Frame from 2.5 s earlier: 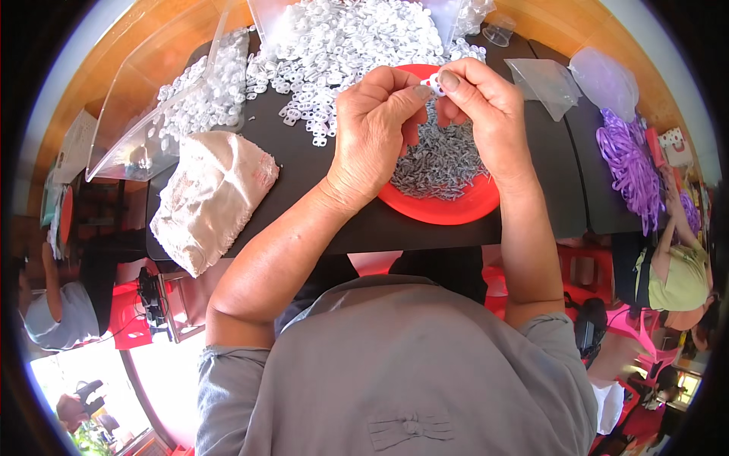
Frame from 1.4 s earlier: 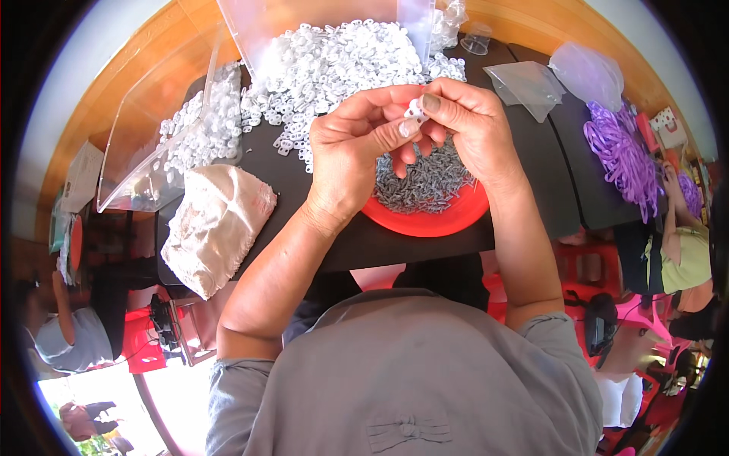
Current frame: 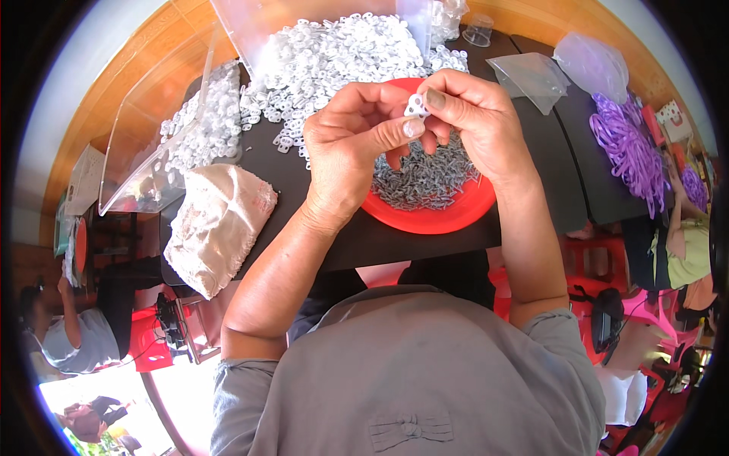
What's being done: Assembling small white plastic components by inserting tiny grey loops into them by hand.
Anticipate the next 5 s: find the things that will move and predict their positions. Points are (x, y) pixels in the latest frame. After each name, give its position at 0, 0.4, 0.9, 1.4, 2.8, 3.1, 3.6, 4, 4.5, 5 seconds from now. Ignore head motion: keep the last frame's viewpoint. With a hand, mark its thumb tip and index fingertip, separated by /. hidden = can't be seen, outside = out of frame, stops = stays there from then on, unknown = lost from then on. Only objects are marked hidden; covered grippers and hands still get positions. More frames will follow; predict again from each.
small flat white plastic plate: (412, 111) (402, 100) (399, 106) (401, 107) (396, 103) (393, 105) (392, 97) (385, 95) (387, 94) (392, 96)
left hand: (415, 116)/(408, 100) (404, 105)/(399, 109) (401, 111)/(397, 116) (404, 114)/(401, 116) (398, 107)/(398, 118) (391, 109)/(395, 119) (389, 96)/(393, 111) (379, 95)/(389, 103) (379, 93)/(387, 99) (387, 94)/(393, 101)
right hand: (427, 95)/(419, 115) (419, 97)/(413, 102) (425, 89)/(418, 94) (430, 85)/(425, 93) (411, 100)/(414, 106) (405, 105)/(407, 109) (422, 89)/(424, 92) (427, 91)/(414, 69) (416, 100)/(407, 82) (414, 95)/(409, 88)

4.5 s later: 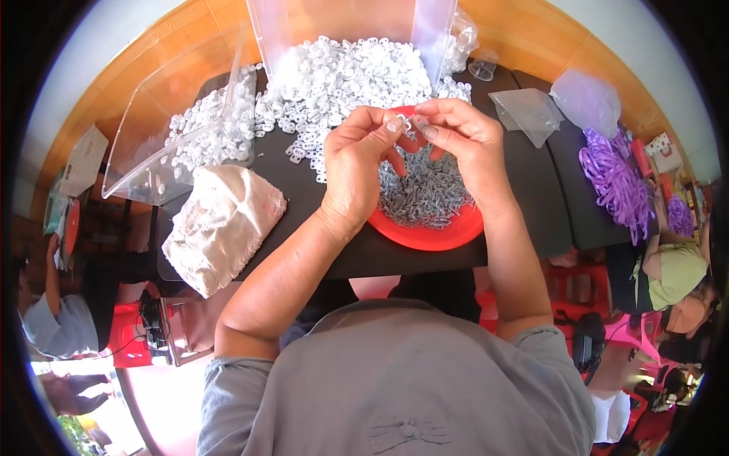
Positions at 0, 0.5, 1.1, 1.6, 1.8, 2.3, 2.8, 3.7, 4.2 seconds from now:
small flat white plastic plate: (402, 121) (406, 123) (405, 124) (392, 130) (390, 129) (384, 128) (387, 127) (402, 123) (408, 123)
left hand: (395, 119)/(401, 125) (402, 121)/(406, 127) (399, 128)/(406, 127) (386, 127)/(395, 127) (385, 128)/(392, 129) (378, 123)/(384, 126) (379, 124)/(386, 124) (400, 125)/(399, 129) (408, 126)/(405, 130)
right hand: (426, 129)/(419, 111) (424, 124)/(421, 117) (425, 131)/(420, 120) (415, 135)/(408, 122) (411, 133)/(407, 118) (406, 134)/(402, 123) (401, 132)/(403, 123) (432, 117)/(424, 114) (434, 119)/(427, 117)

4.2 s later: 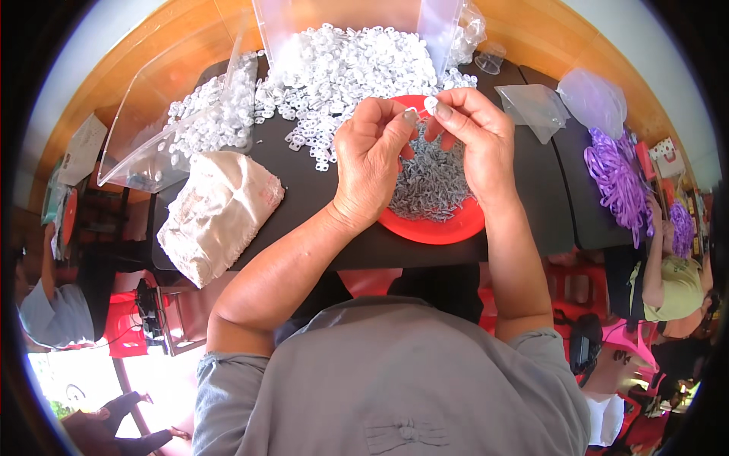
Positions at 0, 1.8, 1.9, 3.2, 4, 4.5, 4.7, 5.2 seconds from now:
small flat white plastic plate: (411, 111) (420, 116) (419, 116) (426, 120) (433, 132) (425, 141) (425, 141) (421, 127)
rounded white plastic cap: (432, 105) (431, 113) (430, 112) (434, 114) (436, 123) (427, 135) (427, 135) (422, 124)
left hand: (411, 114)/(408, 119) (428, 129)/(423, 117) (426, 128)/(420, 119) (429, 126)/(423, 119) (439, 143)/(437, 113) (440, 153)/(430, 129) (438, 151)/(430, 131) (430, 131)/(419, 113)
right hand: (439, 108)/(432, 105) (442, 112)/(433, 121) (441, 112)/(432, 120) (445, 109)/(434, 116) (448, 114)/(436, 130) (437, 127)/(428, 140) (436, 128)/(428, 145) (438, 109)/(425, 127)

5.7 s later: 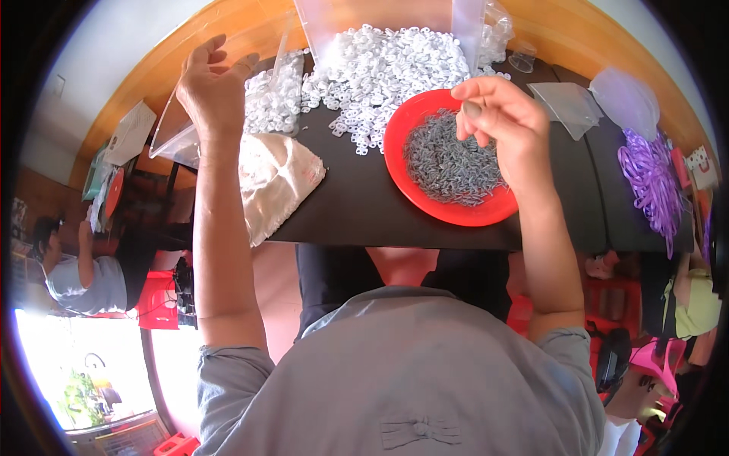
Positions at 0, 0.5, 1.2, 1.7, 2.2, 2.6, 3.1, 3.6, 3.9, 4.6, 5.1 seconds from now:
small flat white plastic plate: hidden hidden hidden (399, 109) (406, 113) (442, 109) (449, 103) (444, 106) (440, 109) stops
small flat white plastic plate: hidden hidden hidden hidden (408, 138) (419, 129) (425, 127) (423, 131) (422, 134) (421, 127) (423, 122)
tiny grey metal loop: hidden hidden hidden hidden (443, 119) (446, 107) (450, 100) (446, 107) hidden hidden hidden
left hand: (247, 52)/(233, 43) (381, 116)/(372, 100) (386, 109)/(382, 108) (393, 107)/(392, 104) (400, 107)/(403, 108) (434, 106)/(439, 116) (440, 100)/(445, 111) (433, 102)/(437, 114) (432, 105)/(435, 118) (394, 78)/(433, 81) (393, 74)/(434, 78)
right hand: (472, 102)/(460, 103) (510, 430)/(448, 432) (448, 134)/(448, 129) (446, 133)/(450, 129) (452, 121)/(450, 121) (453, 108)/(452, 106) (455, 100)/(456, 99) (450, 105)/(449, 103) (450, 108)/(446, 103) (443, 109)/(442, 105) (434, 117)/(435, 112)

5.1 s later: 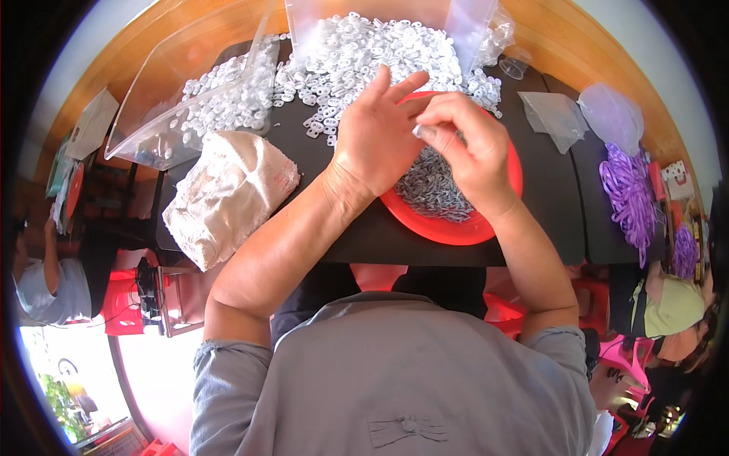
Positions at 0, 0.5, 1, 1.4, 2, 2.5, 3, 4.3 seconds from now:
left hand: (390, 72)/(431, 80) (440, 117)/(442, 121) (448, 123)/(443, 131) (446, 123)/(443, 132) (436, 110)/(437, 120) (431, 118)/(431, 125) stops
right hand: (431, 125)/(433, 121) (455, 112)/(455, 105) (455, 110)/(453, 105) (454, 115)/(451, 110) (454, 110)/(456, 107) (439, 118)/(441, 119) (450, 112)/(452, 106) (419, 71)/(421, 67)

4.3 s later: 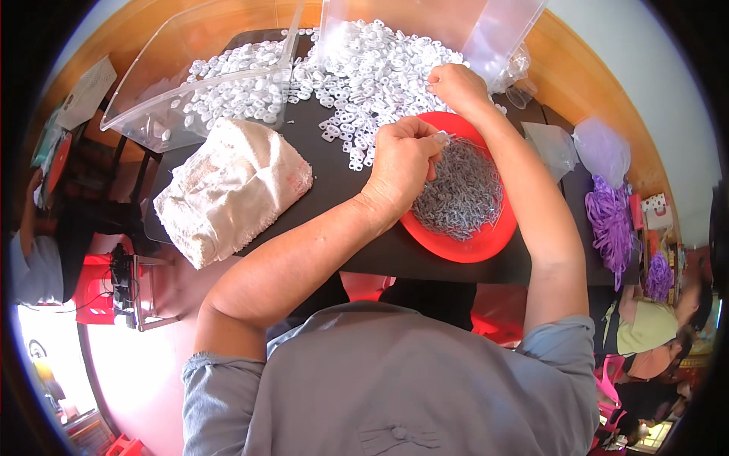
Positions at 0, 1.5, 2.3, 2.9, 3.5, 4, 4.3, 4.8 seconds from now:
small flat white plastic plate: (443, 135) (421, 111) (446, 126) (447, 127) (447, 124) (449, 126) (451, 127) (459, 130)
left hand: (444, 136)/(441, 144) (417, 109)/(415, 115) (445, 128)/(444, 137) stops
right hand: (430, 88)/(432, 84) (443, 92)/(440, 88) (476, 124)/(469, 120) (471, 127)/(466, 113) (474, 129)/(471, 115) (476, 129)/(475, 116) (470, 131)/(468, 119) (479, 130)/(465, 128)

